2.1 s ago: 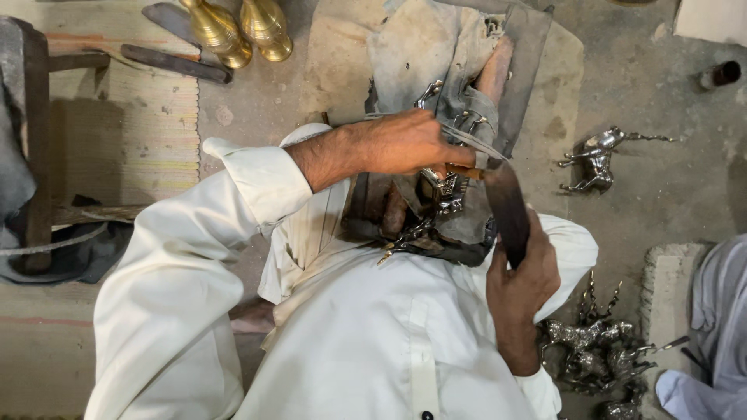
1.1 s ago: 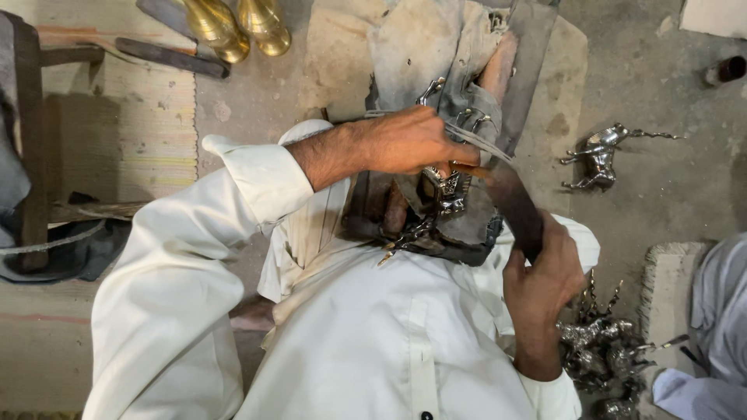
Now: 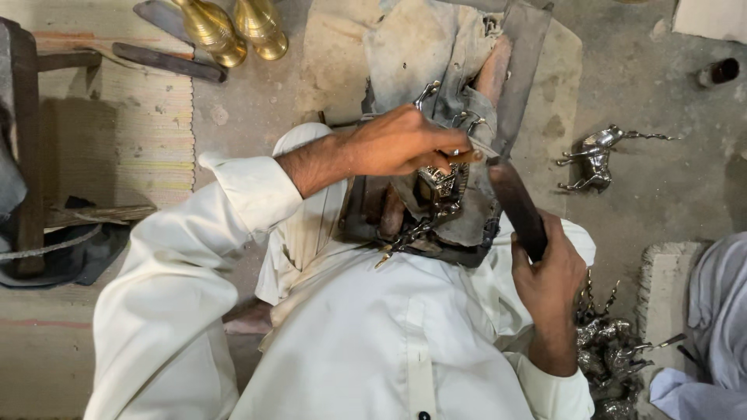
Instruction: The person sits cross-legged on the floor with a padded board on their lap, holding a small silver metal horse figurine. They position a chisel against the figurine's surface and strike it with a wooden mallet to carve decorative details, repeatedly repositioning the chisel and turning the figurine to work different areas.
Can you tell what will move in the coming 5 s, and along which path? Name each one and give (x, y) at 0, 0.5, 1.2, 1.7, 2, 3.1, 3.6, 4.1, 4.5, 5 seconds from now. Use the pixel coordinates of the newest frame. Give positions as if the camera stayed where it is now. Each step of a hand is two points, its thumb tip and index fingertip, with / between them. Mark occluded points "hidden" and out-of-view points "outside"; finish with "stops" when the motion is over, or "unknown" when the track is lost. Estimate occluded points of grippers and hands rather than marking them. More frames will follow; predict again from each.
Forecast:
dark wooden mallet stick: (525, 222) (559, 206) (600, 187) (564, 193) (562, 201) (533, 201) (545, 125) (550, 124) (558, 124) (554, 130)
small wooden-handled chisel: (458, 157) (460, 162) (459, 161) (459, 162) (454, 166) (449, 125) (447, 124) (446, 127) (449, 128) (443, 139)
left hand: (446, 172)/(463, 152) (427, 160)/(461, 151) (434, 164)/(469, 150) (429, 161)/(470, 148) (429, 165)/(459, 158) (449, 145)/(450, 113) (446, 144)/(446, 112) (445, 144)/(448, 114) (446, 145)/(450, 114) (441, 157)/(445, 125)
right hand: (517, 239)/(535, 214) (558, 205)/(574, 186) (550, 194)/(566, 180) (565, 204)/(568, 183) (560, 213)/(567, 186) (508, 218)/(507, 205) (547, 138)/(556, 124) (544, 132)/(556, 117) (556, 129)/(564, 122) (547, 142)/(561, 132)

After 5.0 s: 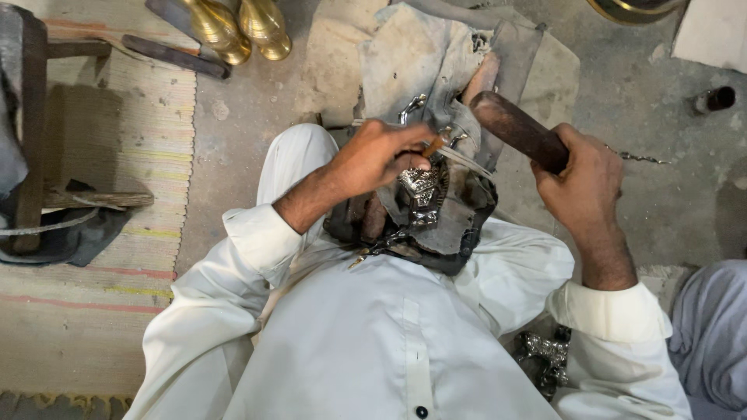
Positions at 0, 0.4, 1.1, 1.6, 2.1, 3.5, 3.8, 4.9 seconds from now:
dark wooden mallet stick: (543, 147) (545, 148) (549, 162) (572, 153) (531, 158) (569, 96) (561, 98) (576, 89)
small wooden-handled chisel: (431, 148) (437, 150) (441, 150) (443, 148) (410, 148) (398, 155) (398, 153) (396, 139)
left hand: (428, 165)/(433, 135) (431, 167)/(434, 141) (429, 165)/(442, 140) (436, 166)/(447, 137) (422, 164)/(412, 135) (419, 164)/(404, 147) (422, 165)/(404, 151) (413, 154)/(394, 136)
right hand: (535, 158)/(548, 149) (551, 157)/(554, 150) (546, 166)/(555, 157) (560, 166)/(570, 160) (509, 174)/(530, 160) (536, 112)/(534, 96) (538, 107)/(534, 93) (538, 101)/(515, 73)

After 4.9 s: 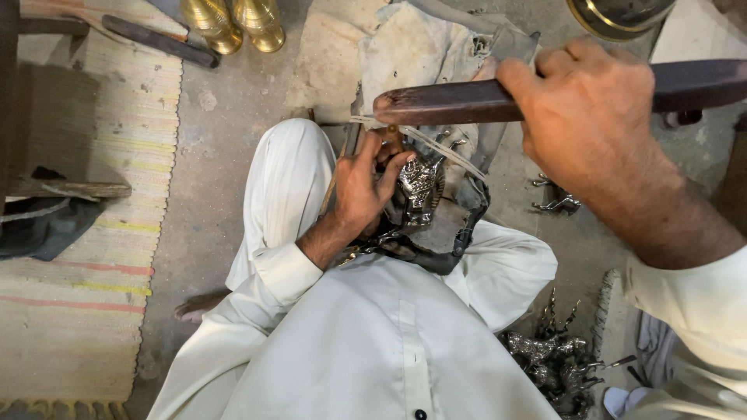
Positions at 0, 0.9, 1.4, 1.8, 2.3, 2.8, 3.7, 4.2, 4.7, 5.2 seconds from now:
dark wooden mallet stick: (572, 96) (585, 94) (549, 123) (508, 168) (524, 94) (540, 81) (543, 95) (540, 109) (556, 131) (563, 145)
small wooden-handled chisel: (391, 138) (394, 140) (361, 131) (396, 118) (408, 119) (412, 120) (413, 130) (407, 135) (406, 146) (402, 153)
left hand: (408, 153)/(390, 135) (411, 153)/(394, 133) (381, 142)/(366, 126) (405, 139)/(395, 110) (417, 138)/(404, 111) (419, 140)/(408, 112) (414, 148)/(407, 122) (410, 152)/(407, 125) (398, 162)/(402, 138) (393, 166)/(404, 141)
right hand: (535, 105)/(514, 76) (538, 115)/(530, 72) (544, 142)/(536, 117) (494, 191)/(508, 170) (510, 115)/(521, 90) (528, 94)/(531, 70) (537, 121)/(545, 100) (545, 131)/(546, 114) (546, 137)/(544, 124) (549, 150)/(544, 136)

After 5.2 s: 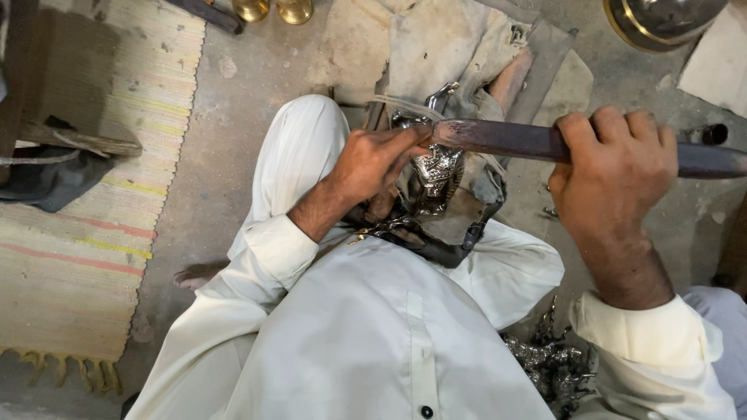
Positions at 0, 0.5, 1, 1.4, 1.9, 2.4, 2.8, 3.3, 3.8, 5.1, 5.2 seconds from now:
dark wooden mallet stick: (589, 147) (583, 158) (533, 159) (531, 164) (545, 195) (600, 186) (580, 199) (576, 207) (570, 214) (551, 227) (556, 224)
small wooden-handled chisel: (421, 140) (420, 154) (392, 106) (450, 114) (482, 146) (480, 154) (480, 156) (477, 164) (473, 164) (463, 179) (463, 176)
left hand: (410, 153)/(425, 127) (406, 157)/(419, 142) (407, 131)/(401, 102) (452, 144)/(453, 115) (463, 169)/(484, 139) (464, 176)/(481, 149) (459, 178)/(476, 154) (457, 183)/(476, 159) (456, 182)/(473, 159) (443, 189)/(466, 169) (442, 189)/(466, 170)
right hand: (574, 151)/(571, 136) (567, 165)/(563, 149) (519, 177)/(539, 166) (513, 186)/(528, 175) (524, 204)/(540, 191) (572, 198)/(599, 181) (577, 210)/(595, 191) (575, 217)/(592, 198) (567, 224)/(578, 203) (554, 231)/(565, 217) (553, 232)/(568, 218)

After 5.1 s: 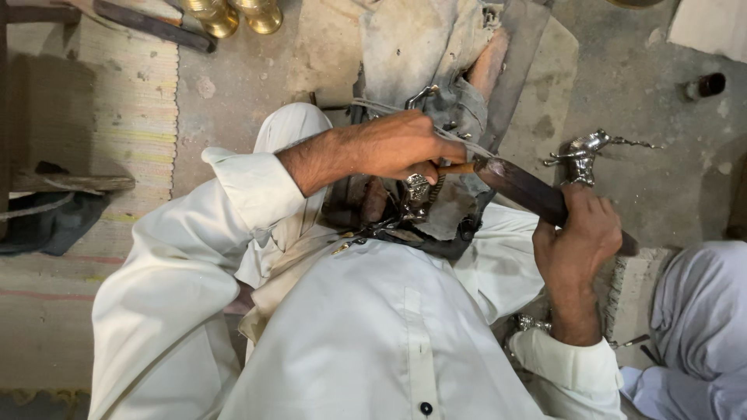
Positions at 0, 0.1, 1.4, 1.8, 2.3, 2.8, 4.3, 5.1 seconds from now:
dark wooden mallet stick: (551, 205) (555, 202) (510, 216) (417, 233) (500, 180) (533, 169) (584, 168) (586, 176)
small wooden-handled chisel: (455, 169) (455, 166) (379, 160) (372, 156) (411, 124) (468, 126) (468, 134) (468, 143)
left hand: (437, 182)/(457, 159) (436, 182)/(457, 160) (403, 176)/(401, 153) (394, 168)/(385, 150) (427, 142)/(424, 112) (465, 143)/(470, 114) (445, 147)/(466, 125) (446, 152)/(467, 133)
right hand: (554, 209)/(564, 194) (553, 211)/(566, 195) (470, 226)/(493, 209) (419, 235)/(410, 208) (462, 194)/(480, 187) (513, 185)/(533, 170) (583, 183)/(590, 157) (585, 192)/(589, 167)

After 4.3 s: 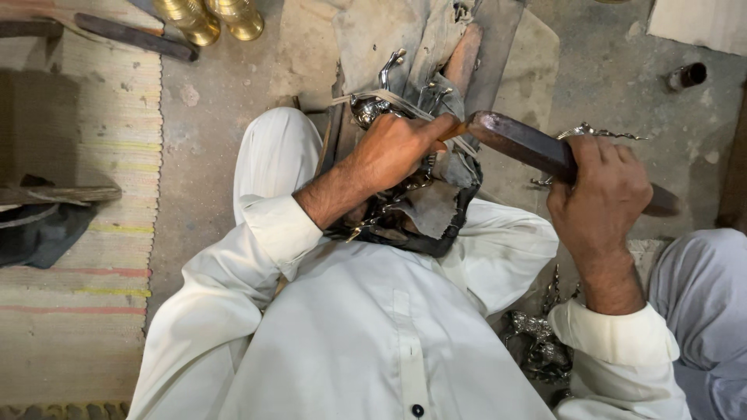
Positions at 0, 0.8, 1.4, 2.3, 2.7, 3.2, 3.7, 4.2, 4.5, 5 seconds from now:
dark wooden mallet stick: (566, 161) (569, 169) (567, 156) (563, 162) (577, 158) (540, 177) (479, 105) (484, 127) (487, 141) (466, 139)
small wooden-handled chisel: (451, 132) (450, 141) (448, 140) (438, 149) (434, 153) (369, 126) (338, 96) (359, 112) (353, 113) (337, 123)
grey rope strap: (411, 107) (411, 107) (411, 107) (411, 107) (411, 107) (411, 107) (396, 109) (397, 140) (395, 143) (382, 157)
left hand: (428, 146)/(448, 123) (429, 151)/(449, 131) (424, 155)/(447, 130) (409, 161)/(439, 134) (411, 162)/(436, 138) (388, 136)/(382, 116) (353, 117)/(344, 92) (366, 135)/(355, 106) (358, 134)/(359, 105) (349, 143)/(349, 122)
right hand: (566, 177)/(571, 150) (569, 185)/(571, 160) (564, 173)/(579, 145) (568, 179)/(570, 156) (567, 175)/(587, 148) (536, 193)/(547, 167) (451, 130)/(469, 116) (452, 148)/(462, 150) (452, 158)/(456, 153) (439, 159)/(444, 156)

